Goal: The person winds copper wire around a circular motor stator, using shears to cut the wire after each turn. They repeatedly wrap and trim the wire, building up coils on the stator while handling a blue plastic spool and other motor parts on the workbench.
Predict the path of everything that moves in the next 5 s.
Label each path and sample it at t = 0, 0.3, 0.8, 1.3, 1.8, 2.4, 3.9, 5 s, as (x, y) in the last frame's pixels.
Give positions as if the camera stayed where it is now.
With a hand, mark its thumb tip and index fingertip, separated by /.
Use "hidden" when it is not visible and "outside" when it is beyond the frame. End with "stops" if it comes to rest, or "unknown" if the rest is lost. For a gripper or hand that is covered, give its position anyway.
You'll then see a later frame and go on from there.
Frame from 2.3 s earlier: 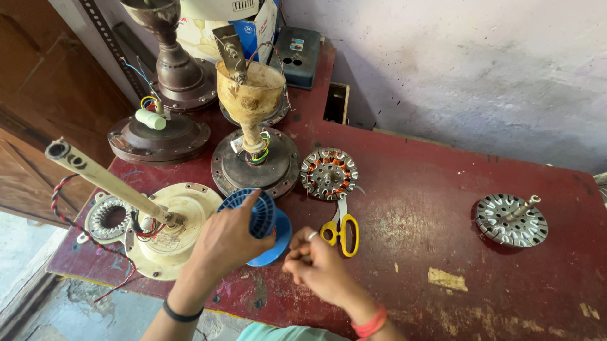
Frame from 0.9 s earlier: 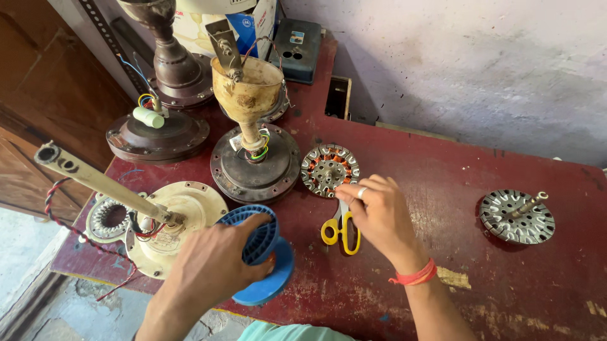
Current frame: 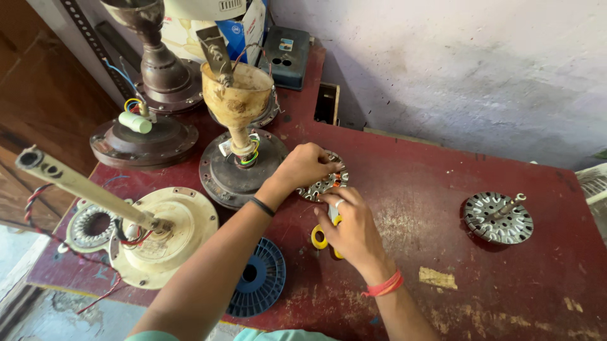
thin copper wire strand: (323, 189) (327, 195) (317, 205) hidden hidden (322, 205) (330, 198) hidden
left hand: (340, 163)/(328, 167) (315, 137)/(311, 139) (304, 145)/(303, 150) (334, 185)/(332, 193) (324, 176)/(324, 181) (315, 213)/(313, 217) (329, 209)/(324, 220) (314, 190)/(321, 196)
right hand: (317, 210)/(320, 197) (330, 224)/(334, 201) (323, 229)/(321, 224) (327, 170)/(325, 169) (302, 248)/(298, 244) (327, 191)/(325, 186) (335, 182)/(332, 189) (323, 171)/(316, 166)

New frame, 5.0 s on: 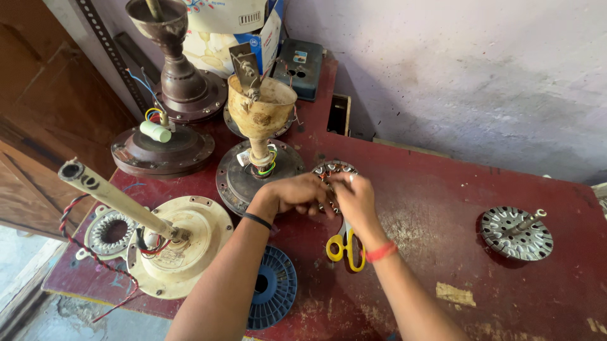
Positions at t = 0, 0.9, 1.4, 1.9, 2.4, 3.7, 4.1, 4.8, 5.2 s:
thin copper wire strand: hidden (326, 192) (335, 199) (338, 215) (327, 272) (338, 180) (338, 195) (340, 220) (337, 243)
left hand: (328, 202)/(335, 208) (329, 164)/(331, 168) (329, 186)/(333, 189) (337, 239)/(338, 241) (330, 211)/(337, 212) (335, 205)/(346, 206) (318, 173)/(322, 185) (336, 209)/(341, 209) (329, 203)/(335, 208)
right hand: (336, 183)/(329, 178) (325, 204)/(322, 197) (352, 208)/(338, 203) (349, 174)/(343, 176) (323, 311)/(319, 313) (336, 154)/(334, 155) (331, 181)/(327, 173) (352, 182)/(348, 186) (340, 276)/(336, 275)

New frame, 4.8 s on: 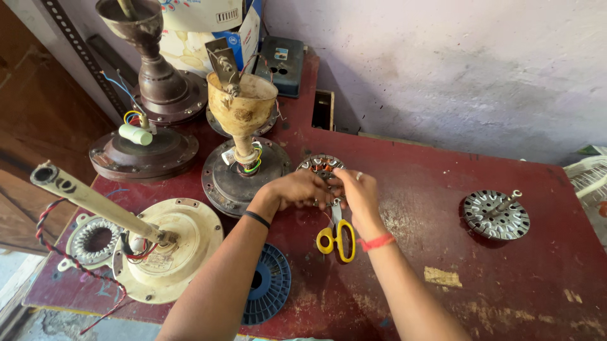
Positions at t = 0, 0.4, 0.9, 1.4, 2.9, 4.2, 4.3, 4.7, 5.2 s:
thin copper wire strand: (328, 213) (327, 235) (337, 209) (335, 188) (315, 274) (324, 205) (327, 203) (320, 193) (313, 199)
left hand: (324, 202)/(329, 202) (317, 197)/(324, 201) (331, 211)/(331, 216) (334, 210)/(338, 215) (325, 190)/(330, 198) (319, 214)/(325, 217) (319, 208)/(324, 211) (315, 202)/(321, 207) (312, 158)/(321, 163)
right hand: (338, 175)/(335, 179) (331, 267)/(327, 267) (345, 200)/(342, 209) (336, 147)/(334, 150) (315, 313)/(316, 314) (322, 183)/(318, 184) (330, 192)/(327, 192) (326, 196)/(321, 195) (312, 223)/(314, 213)

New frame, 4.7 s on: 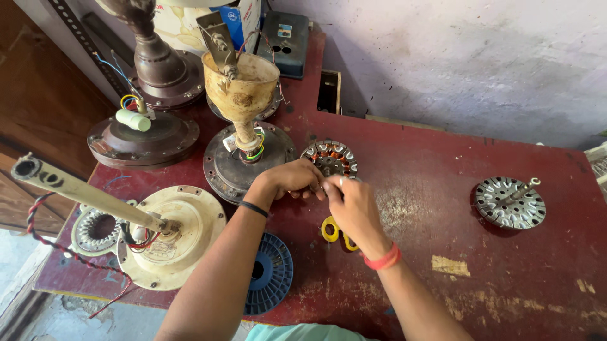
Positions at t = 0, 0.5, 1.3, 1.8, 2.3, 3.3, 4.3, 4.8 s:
blue plastic wire spool: (257, 272) (257, 272) (257, 272) (257, 272) (257, 272) (257, 272) (275, 256) (291, 250)
thin copper wire strand: (322, 181) (315, 186) (330, 204) (351, 254) hidden hidden (360, 187) (331, 216)
left hand: (317, 189)/(323, 194) (314, 145)/(323, 149) (326, 222)/(327, 226) (329, 223)/(330, 220) (322, 187)/(337, 182) (234, 242)/(244, 238) (255, 285)/(239, 281) (234, 240)/(246, 235)
right hand: (328, 184)/(323, 183) (314, 211)/(316, 201) (333, 176)/(329, 175) (377, 292)/(376, 286) (291, 310)/(293, 301) (262, 314)/(262, 310) (332, 216)/(336, 232) (261, 258)/(265, 255)

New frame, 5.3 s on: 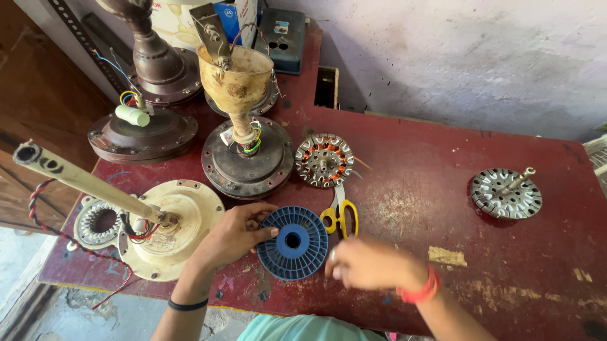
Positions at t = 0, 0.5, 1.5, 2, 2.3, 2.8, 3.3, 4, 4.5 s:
blue plastic wire spool: (292, 243) (290, 241) (252, 228) (248, 249) stops
thin copper wire strand: (360, 165) hidden hidden hidden hidden (339, 179) (329, 207) (310, 220) (311, 214)
left hand: (276, 232)/(279, 213) (247, 203)/(267, 212) (229, 229)/(225, 229) (244, 221)/(232, 204) (340, 151)/(319, 165) (331, 189)/(337, 192) (328, 187)/(331, 187) (320, 129)/(328, 128) (314, 150)/(318, 158)
right hand: (337, 272)/(332, 274) (257, 243)/(262, 233) (308, 256)/(311, 250) (309, 231)/(317, 228) (291, 248)/(308, 249) (347, 147)/(345, 149) (333, 218)/(331, 216) (306, 262)/(305, 264) (312, 245)/(308, 247)

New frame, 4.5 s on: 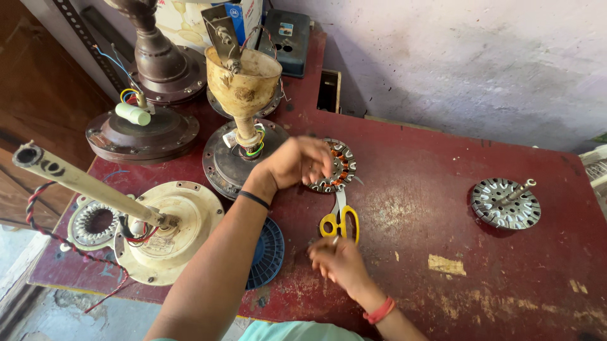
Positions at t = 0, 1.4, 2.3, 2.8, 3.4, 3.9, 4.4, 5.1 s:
thin copper wire strand: (316, 218) (319, 205) (324, 215) (309, 192) (308, 216) (320, 193) (315, 213) (329, 256)
left hand: (321, 154)/(325, 162) (328, 144)/(328, 135) (327, 145)/(327, 139) (321, 143)/(327, 138) (320, 132)/(313, 143) (334, 150)/(326, 160) (335, 198)/(339, 198) (349, 180)/(343, 192)
right hand: (315, 249)/(311, 251) (322, 243)/(322, 252) (343, 139)/(343, 141) (336, 125)/(335, 126) (327, 181)/(322, 175) (315, 217)/(310, 212) (361, 176)/(359, 176) (329, 290)/(324, 285)

